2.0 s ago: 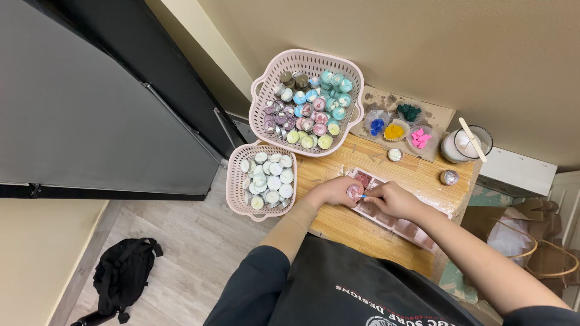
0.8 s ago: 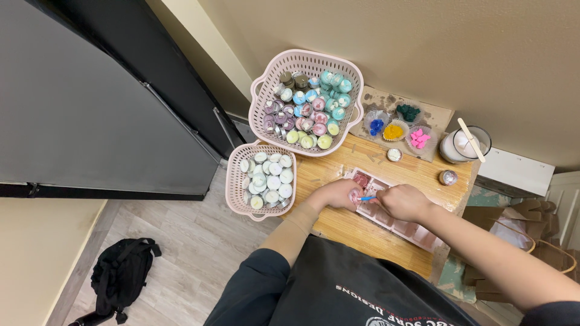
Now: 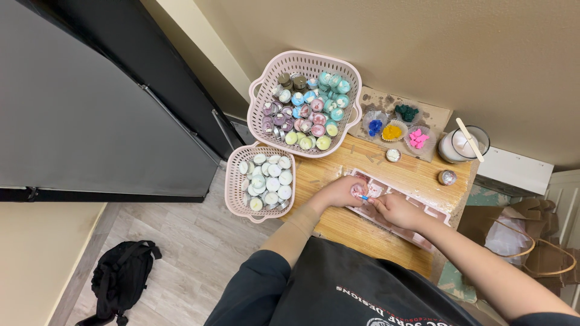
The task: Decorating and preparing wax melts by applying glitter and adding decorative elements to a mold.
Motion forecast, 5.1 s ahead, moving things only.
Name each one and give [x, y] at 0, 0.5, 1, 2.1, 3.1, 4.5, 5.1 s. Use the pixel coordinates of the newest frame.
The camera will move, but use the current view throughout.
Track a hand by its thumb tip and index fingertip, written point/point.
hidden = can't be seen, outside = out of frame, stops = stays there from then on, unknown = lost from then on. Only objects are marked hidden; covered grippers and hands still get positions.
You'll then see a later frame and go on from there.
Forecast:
left hand: [361, 205]/[365, 195] [368, 201]/[365, 190] [359, 193]/[356, 182] [354, 211]/[358, 199] [359, 213]/[357, 208] [356, 180]/[360, 194] [353, 181]/[359, 192]

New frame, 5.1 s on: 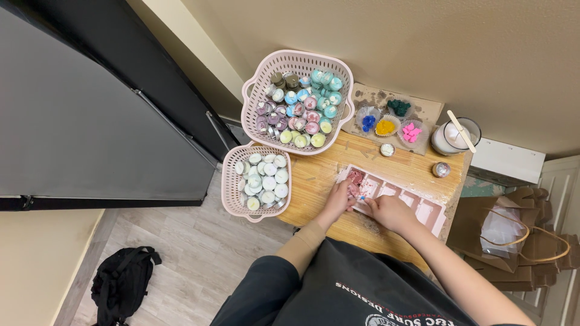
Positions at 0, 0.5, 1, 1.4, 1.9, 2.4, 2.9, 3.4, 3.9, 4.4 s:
right hand: [365, 199]/[379, 215] [363, 203]/[376, 213] [362, 194]/[376, 209] [365, 198]/[379, 208] [360, 203]/[377, 209] [360, 202]/[371, 211] [361, 201]/[376, 210] [359, 197]/[373, 208] [358, 199]/[369, 209] [359, 199]/[367, 209]

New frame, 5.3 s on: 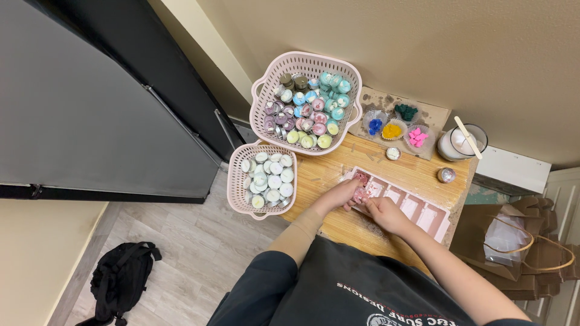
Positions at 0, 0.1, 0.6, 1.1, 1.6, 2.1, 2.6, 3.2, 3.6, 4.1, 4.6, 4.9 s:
left hand: [360, 182]/[365, 190] [360, 184]/[359, 195] [361, 175]/[365, 189] [353, 188]/[367, 179] [353, 191]/[363, 184] [357, 190]/[366, 185] [358, 188]/[366, 183] [356, 187]/[368, 187] [353, 191]/[362, 182] [355, 200]/[356, 182] [361, 204]/[361, 191] [362, 207]/[359, 194]
right hand: [364, 199]/[370, 214] [363, 201]/[368, 211] [367, 197]/[372, 212] [366, 193]/[372, 213] [367, 196]/[377, 214] [366, 194]/[375, 216] [367, 194]/[371, 209] [368, 192]/[368, 203] [368, 191]/[371, 199] [368, 192]/[373, 198] [361, 196]/[365, 196] [362, 194]/[371, 197]

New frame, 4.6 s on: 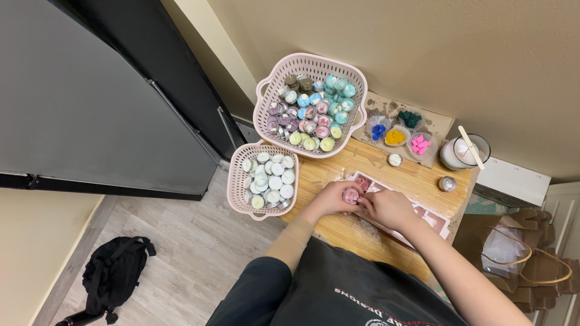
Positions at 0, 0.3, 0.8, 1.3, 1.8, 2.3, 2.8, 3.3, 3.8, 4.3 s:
tealight tin with pink wax: [351, 196] [353, 195] [356, 195] [360, 196] [362, 192] [362, 194] [360, 193] [358, 194] [354, 197] [353, 198]
left hand: [361, 210]/[361, 198] [361, 214]/[358, 201] [362, 208]/[363, 202] [364, 209]/[368, 192] [355, 197]/[365, 184] [357, 199]/[367, 187] [355, 198]/[365, 188] [356, 206]/[362, 189] [356, 210]/[359, 193] [362, 215]/[360, 203]
right hand: [361, 202]/[365, 203] [362, 200]/[370, 204] [362, 203]/[366, 207] [367, 201]/[371, 216] [369, 199]/[371, 214] [367, 202]/[371, 217] [367, 200]/[369, 215] [365, 198]/[366, 211] [365, 204]/[366, 204] [363, 205]/[361, 205]

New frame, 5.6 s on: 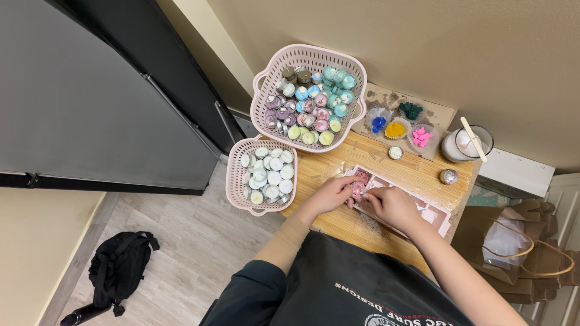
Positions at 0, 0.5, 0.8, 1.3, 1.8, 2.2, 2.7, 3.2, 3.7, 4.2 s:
tealight tin with pink wax: [357, 189] [358, 189] [358, 188] [358, 188] [357, 188] [354, 190] [354, 192] [346, 189] [346, 186] [350, 185]
left hand: [351, 188]/[365, 183] [352, 187]/[365, 183] [351, 186]/[365, 183] [351, 186]/[365, 184] [349, 186]/[363, 183] [343, 192]/[355, 183] [354, 206]/[355, 187] [347, 201]/[348, 182] [350, 198]/[350, 178] [353, 198]/[354, 177]
right hand: [366, 198]/[366, 196] [365, 198]/[365, 198] [366, 197]/[365, 195] [366, 196]/[365, 195] [366, 196]/[365, 195] [363, 197]/[361, 196] [366, 194]/[363, 199] [365, 190]/[371, 191] [376, 189]/[374, 185] [395, 178]/[394, 177]

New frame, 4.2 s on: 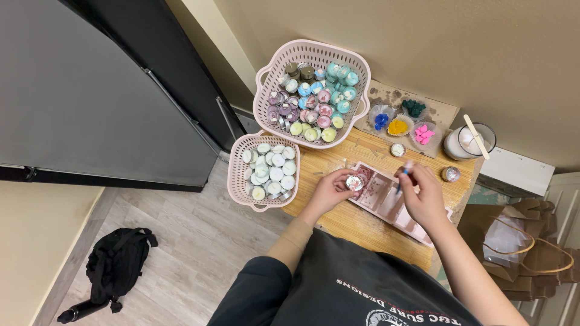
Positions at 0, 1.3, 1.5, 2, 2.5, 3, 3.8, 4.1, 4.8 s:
blue craft knife: [403, 177] [388, 179] [391, 174] [387, 176] [388, 179] stops
left hand: [357, 196]/[358, 175] [358, 191]/[361, 170] [359, 192]/[361, 170] [356, 190]/[358, 170] [360, 186]/[360, 165] [354, 186]/[365, 173] [359, 188]/[366, 176] [353, 185]/[363, 177] [349, 186]/[357, 172]

